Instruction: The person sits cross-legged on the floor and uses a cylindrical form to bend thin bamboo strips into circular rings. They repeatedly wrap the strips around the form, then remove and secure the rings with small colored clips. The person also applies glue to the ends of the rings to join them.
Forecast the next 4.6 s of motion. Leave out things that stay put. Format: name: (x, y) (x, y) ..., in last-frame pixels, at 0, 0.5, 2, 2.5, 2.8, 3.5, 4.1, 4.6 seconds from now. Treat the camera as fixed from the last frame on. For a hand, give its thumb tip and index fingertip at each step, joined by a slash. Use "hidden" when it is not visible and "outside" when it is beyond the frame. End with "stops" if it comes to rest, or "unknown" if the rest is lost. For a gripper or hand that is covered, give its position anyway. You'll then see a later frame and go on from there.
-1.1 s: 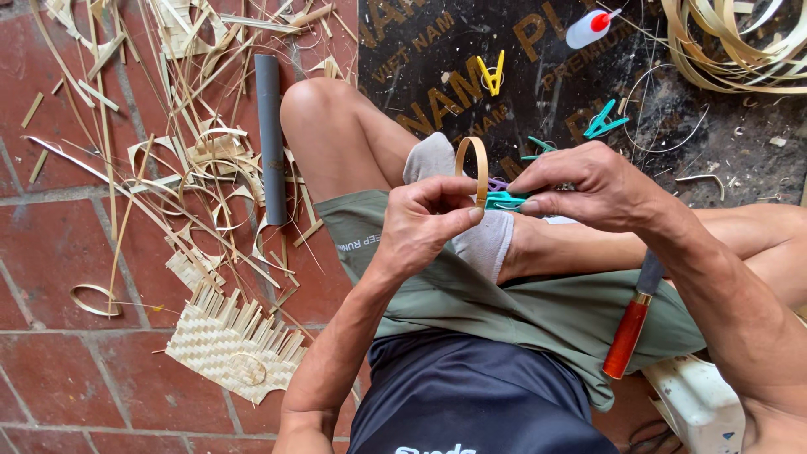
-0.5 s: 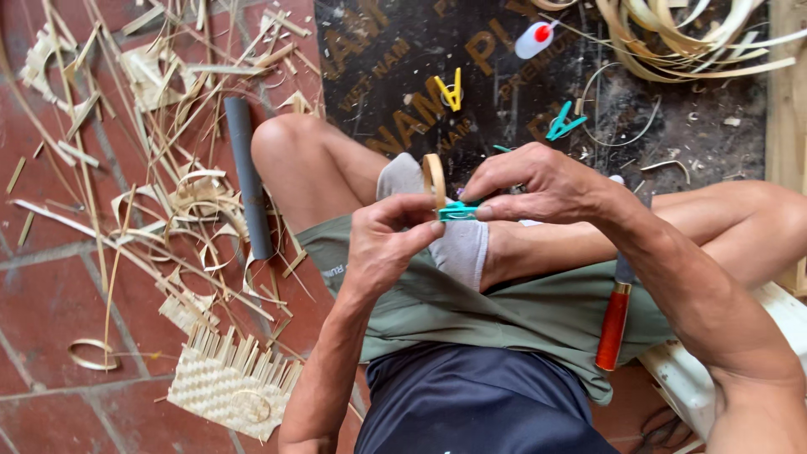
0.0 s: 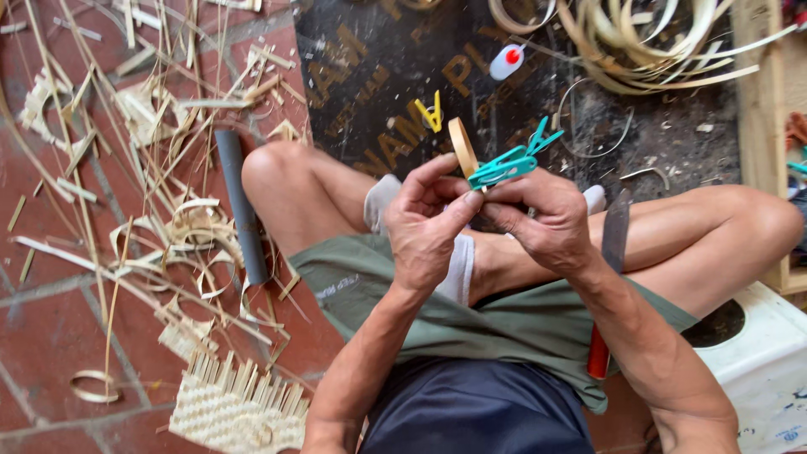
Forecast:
bamboo strip ring: (464, 154) (466, 119) (534, 267) (523, 268) (508, 262) (522, 226) outside outside
teal plastic clip: (502, 168) (494, 133) (531, 193) (510, 197) (497, 190) (534, 167) outside outside
left hand: (471, 200)/(455, 160) (467, 162)/(451, 125) (511, 261)/(540, 226) (499, 233)/(516, 209) (488, 232)/(500, 206) (526, 184)/(530, 159) (439, 115)/(439, 90) (434, 107)/(433, 106)
right hand: (488, 213)/(489, 198) (479, 176)/(481, 166) (567, 220)/(563, 238) (537, 232)/(551, 219) (524, 223)/(537, 215) (564, 134)/(528, 159) outside outside

